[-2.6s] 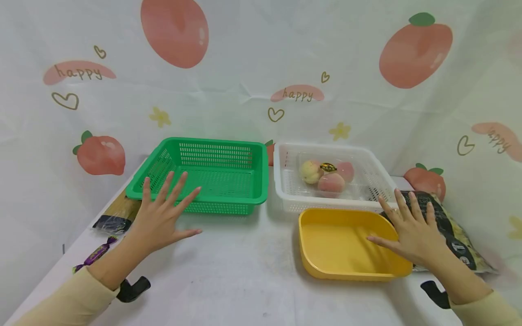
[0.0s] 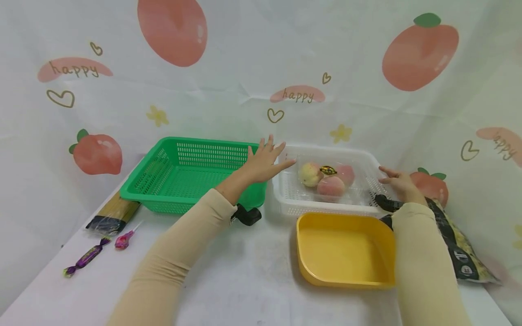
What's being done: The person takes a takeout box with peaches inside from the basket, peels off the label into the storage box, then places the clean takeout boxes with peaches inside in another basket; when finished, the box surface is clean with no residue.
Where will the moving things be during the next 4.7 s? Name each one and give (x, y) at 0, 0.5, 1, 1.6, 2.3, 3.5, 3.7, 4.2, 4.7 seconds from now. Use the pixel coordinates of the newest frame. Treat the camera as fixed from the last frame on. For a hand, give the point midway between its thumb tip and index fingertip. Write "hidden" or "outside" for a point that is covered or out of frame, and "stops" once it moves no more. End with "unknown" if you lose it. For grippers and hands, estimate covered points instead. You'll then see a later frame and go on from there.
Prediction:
clear plastic box of peaches: (328, 179) (328, 179) (328, 179) (329, 179) (329, 179) (330, 179) (329, 179) (333, 174) (333, 163)
black and gold sticker label: (328, 170) (328, 170) (328, 170) (328, 170) (327, 170) (328, 170) (328, 170) (331, 164) (330, 151)
left hand: (288, 151) (302, 149) (299, 161) (302, 170) (306, 176) (303, 177) (305, 176) (302, 168) (298, 155)

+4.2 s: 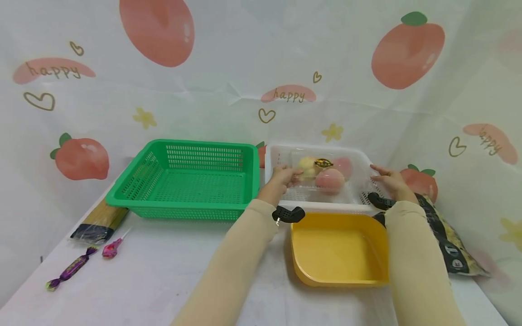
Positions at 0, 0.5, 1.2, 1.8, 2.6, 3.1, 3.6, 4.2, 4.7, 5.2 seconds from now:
clear plastic box of peaches: (325, 173) (326, 162) (312, 151) (286, 179) (252, 246) (238, 269) (240, 272) (240, 267) stops
black and gold sticker label: (323, 163) (322, 150) (303, 139) (272, 170) (236, 234) (228, 260) (232, 263) (237, 255) stops
left hand: (294, 168) (291, 155) (262, 152) (225, 186) (180, 247) (174, 276) (180, 274) (178, 260) (196, 248) (207, 234)

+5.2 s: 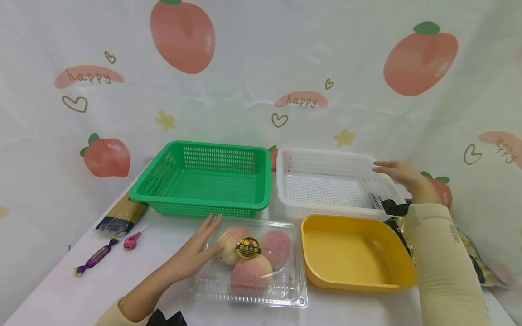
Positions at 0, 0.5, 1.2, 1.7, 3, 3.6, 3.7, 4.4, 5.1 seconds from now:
right hand: (370, 165) (324, 179) (259, 217) (234, 240) (239, 244) stops

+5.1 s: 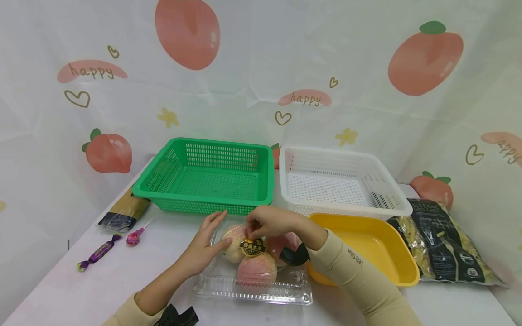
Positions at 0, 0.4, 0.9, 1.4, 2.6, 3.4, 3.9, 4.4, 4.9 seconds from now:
black and gold sticker label: (253, 246) (253, 247) (253, 246) (253, 246) (255, 229) (267, 230) (294, 226) (318, 228) (328, 238)
right hand: (247, 241) (248, 240) (248, 240) (249, 240) (251, 228) (269, 228) (296, 224) (321, 227) (331, 236)

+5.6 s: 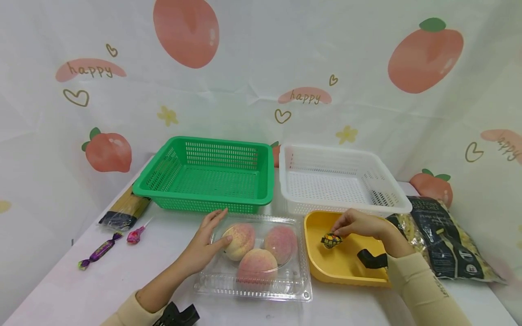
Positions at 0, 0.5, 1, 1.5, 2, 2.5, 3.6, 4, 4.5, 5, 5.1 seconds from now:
right hand: (332, 237) (331, 238) (329, 238) (330, 238) (329, 234) (316, 217) (256, 153) (254, 144) (263, 146) (261, 155) (261, 156)

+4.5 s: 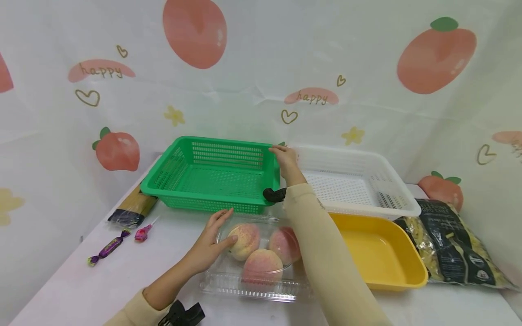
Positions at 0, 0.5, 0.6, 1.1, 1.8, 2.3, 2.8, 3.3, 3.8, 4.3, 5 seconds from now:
clear plastic box of peaches: (260, 256) (260, 256) (260, 256) (261, 255) (237, 265) (221, 266) (197, 216) (195, 180) (207, 159) (216, 156) (227, 166)
left hand: (233, 223) (230, 222) (226, 224) (219, 239) (191, 247) (168, 251) (134, 212) (134, 171) (157, 140) (181, 135) (198, 145)
right hand: (269, 146) (267, 155) stops

